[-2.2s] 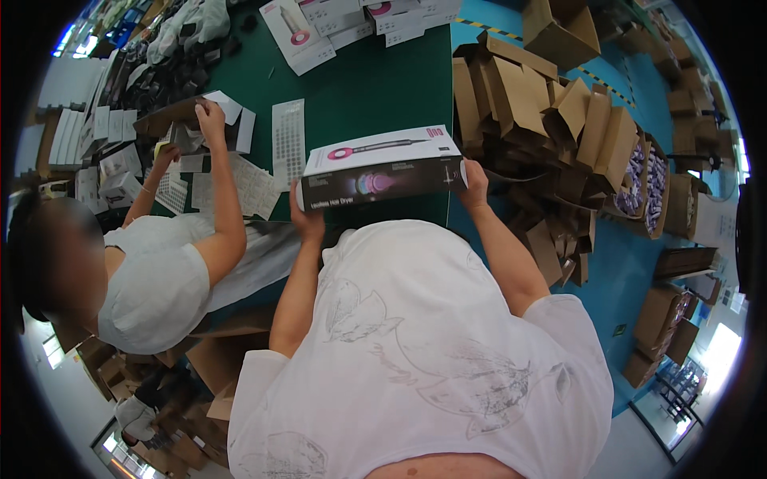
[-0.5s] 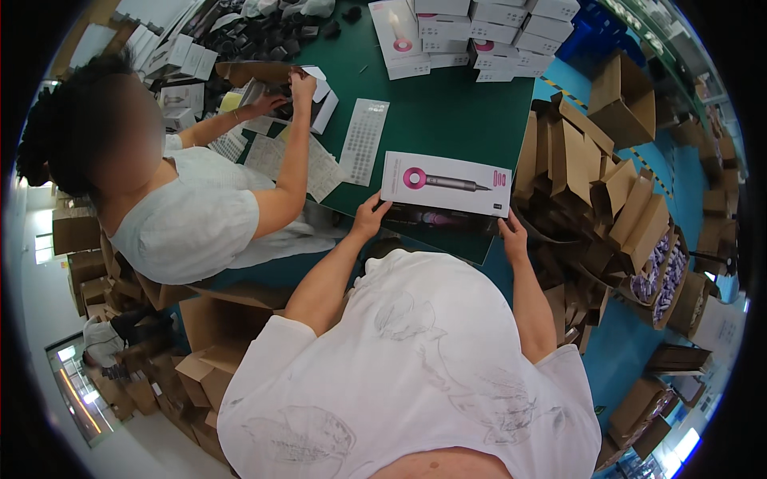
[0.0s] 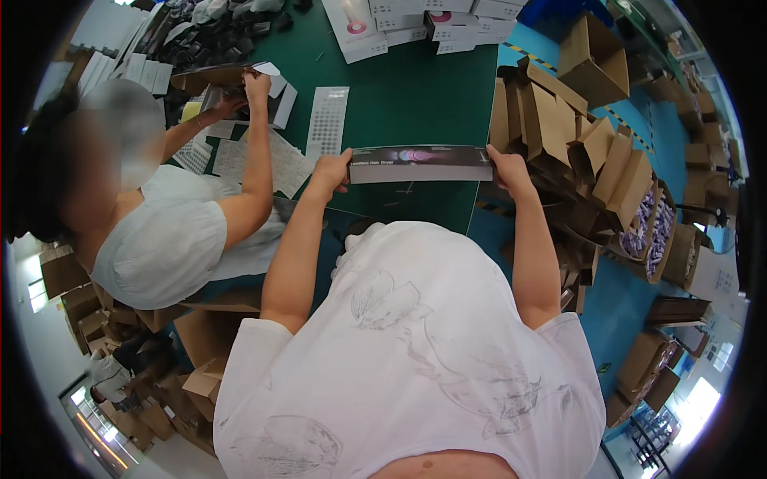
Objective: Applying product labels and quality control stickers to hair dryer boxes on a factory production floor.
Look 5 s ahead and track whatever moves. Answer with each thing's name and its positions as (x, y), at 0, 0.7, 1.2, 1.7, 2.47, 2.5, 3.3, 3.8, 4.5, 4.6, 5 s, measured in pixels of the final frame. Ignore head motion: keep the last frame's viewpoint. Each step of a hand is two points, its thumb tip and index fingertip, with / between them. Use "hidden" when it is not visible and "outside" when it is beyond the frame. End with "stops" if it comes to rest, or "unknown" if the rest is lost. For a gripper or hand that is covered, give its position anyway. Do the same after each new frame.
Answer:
white hair dryer box: (421, 164) (424, 151) (421, 152) (420, 154) (421, 153) (421, 154) (440, 146) (419, 109) (413, 86) (413, 85) (504, 84)
left hand: (351, 151)/(352, 168) (352, 124)/(349, 157) (347, 160)/(346, 141) (345, 159)/(345, 137) (366, 147)/(355, 145) (362, 147)/(354, 146) (401, 144)/(411, 144) (388, 168)/(388, 166) (305, 171)/(300, 170) (310, 170)/(302, 169) (309, 163)/(308, 165)
right hand: (490, 146)/(494, 170) (485, 125)/(493, 150) (500, 150)/(490, 133) (497, 147)/(490, 133) (475, 174)/(496, 138) (473, 174)/(492, 136) (449, 179)/(432, 154) (470, 149)/(454, 99) (453, 117)/(449, 48) (450, 117)/(451, 48) (453, 135)/(455, 104)

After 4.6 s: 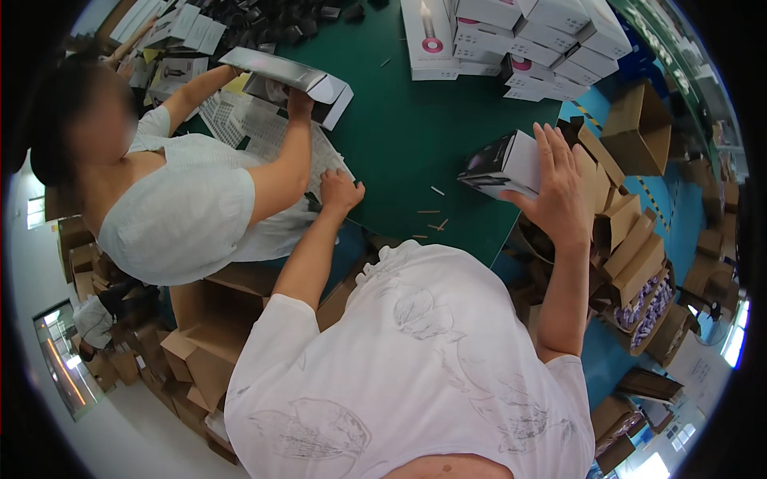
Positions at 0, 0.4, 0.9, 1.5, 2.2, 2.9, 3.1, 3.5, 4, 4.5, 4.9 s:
white hair dryer box: (502, 168) (598, 239) stops
label sheet with yellow backing: (324, 156) (322, 154) (472, 203) (500, 262) (583, 304) (555, 266) (522, 258) (476, 250) (408, 190) (482, 288) (501, 269)
small white product label: hidden hidden hidden hidden (505, 233) (466, 258) (451, 265) (429, 281) (518, 265) (501, 255) (506, 228)
left hand: (347, 179)/(340, 176) (348, 172)/(346, 173) (426, 262)/(447, 252) (473, 176)/(465, 133) (509, 236)/(529, 213) (465, 273)/(472, 214) (395, 252)/(448, 206) (427, 201)/(436, 206) (399, 191)/(410, 189) (491, 250)/(483, 239) (489, 228)/(490, 223)
right hand: (513, 189)/(540, 125) (518, 224)/(533, 201) (479, 194)/(469, 183) (506, 232)/(502, 214) (536, 243)/(571, 236) (488, 259)/(500, 250) (464, 262)/(475, 252) (432, 275)/(433, 265) (531, 262)/(538, 257) (510, 249)/(512, 242) (518, 234)/(537, 208)

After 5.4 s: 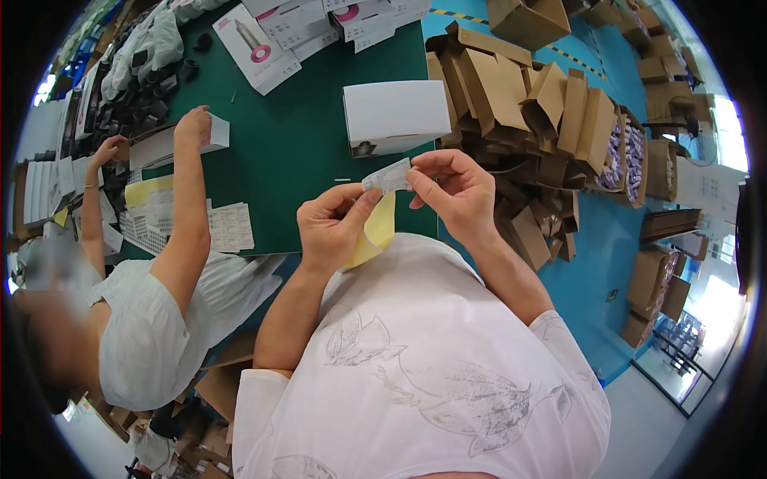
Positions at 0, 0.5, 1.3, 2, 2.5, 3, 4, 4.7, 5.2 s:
white hair dryer box: (395, 117) (395, 117) (395, 117) (395, 117) (396, 113) (395, 116) (392, 121) (339, 118) (140, 72)
label sheet with yellow backing: (376, 228) (381, 213) (368, 189) (371, 188) (309, 179) (313, 182) (363, 208) (329, 201) (336, 198)
small white product label: (388, 178) (394, 150) (395, 115) (395, 115) (396, 115) (394, 112) (390, 107) hidden hidden
left hand: (374, 194)/(372, 187) (381, 181)/(358, 150) (374, 143)/(365, 114) (373, 142)/(375, 116) (373, 139)/(372, 104) (380, 144)/(370, 107) (361, 147)/(361, 111) (262, 214)/(263, 214) (274, 201)/(287, 206)
right hand: (413, 177)/(413, 163) (421, 148)/(427, 141) (419, 107)/(423, 108) (416, 107)/(422, 106) (419, 107)/(452, 83) (421, 111)/(437, 78) (430, 96)/(430, 70) (355, 125)/(359, 66) (140, 66)/(152, 18)

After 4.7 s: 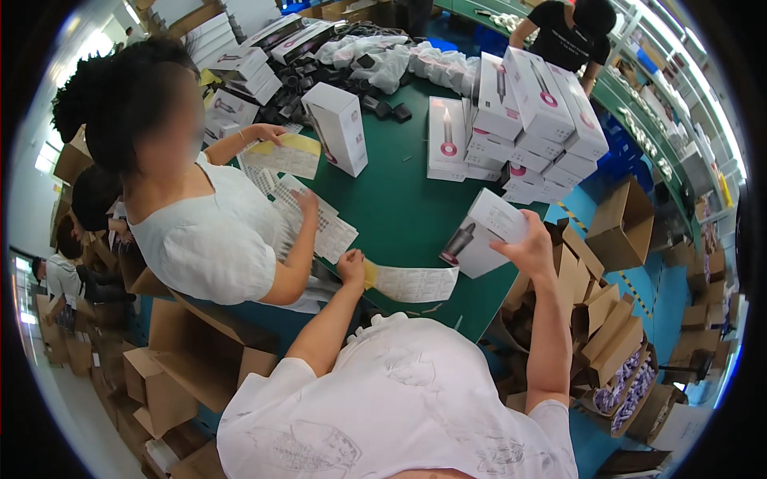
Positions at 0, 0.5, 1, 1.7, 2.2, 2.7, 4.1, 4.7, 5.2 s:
white hair dryer box: (484, 234) (395, 82) (322, 82) (336, 83) stops
white hair dryer box: (447, 139) (447, 139) (447, 139) (447, 139) (444, 137) (431, 182) (461, 289) (461, 293) (495, 275)
label sheet with yellow backing: (410, 283) (416, 286) (415, 289) (410, 288) (408, 282) (406, 286) (398, 238) stops
left hand: (360, 249)/(359, 250) (373, 249)/(375, 261) (372, 248)/(374, 268) (364, 244)/(371, 264) (376, 255)/(374, 257) (370, 265)/(366, 267) (429, 257)/(424, 258) (423, 276)/(420, 281) (434, 260)/(428, 250)
right hand: (495, 244)/(519, 213) (406, 83)/(432, 61) (324, 82)/(337, 64) (434, 184)/(464, 172) (428, 167)/(469, 167) (439, 230)/(474, 206) (484, 338)/(511, 306) (496, 318)/(492, 319) (520, 262)/(522, 243)

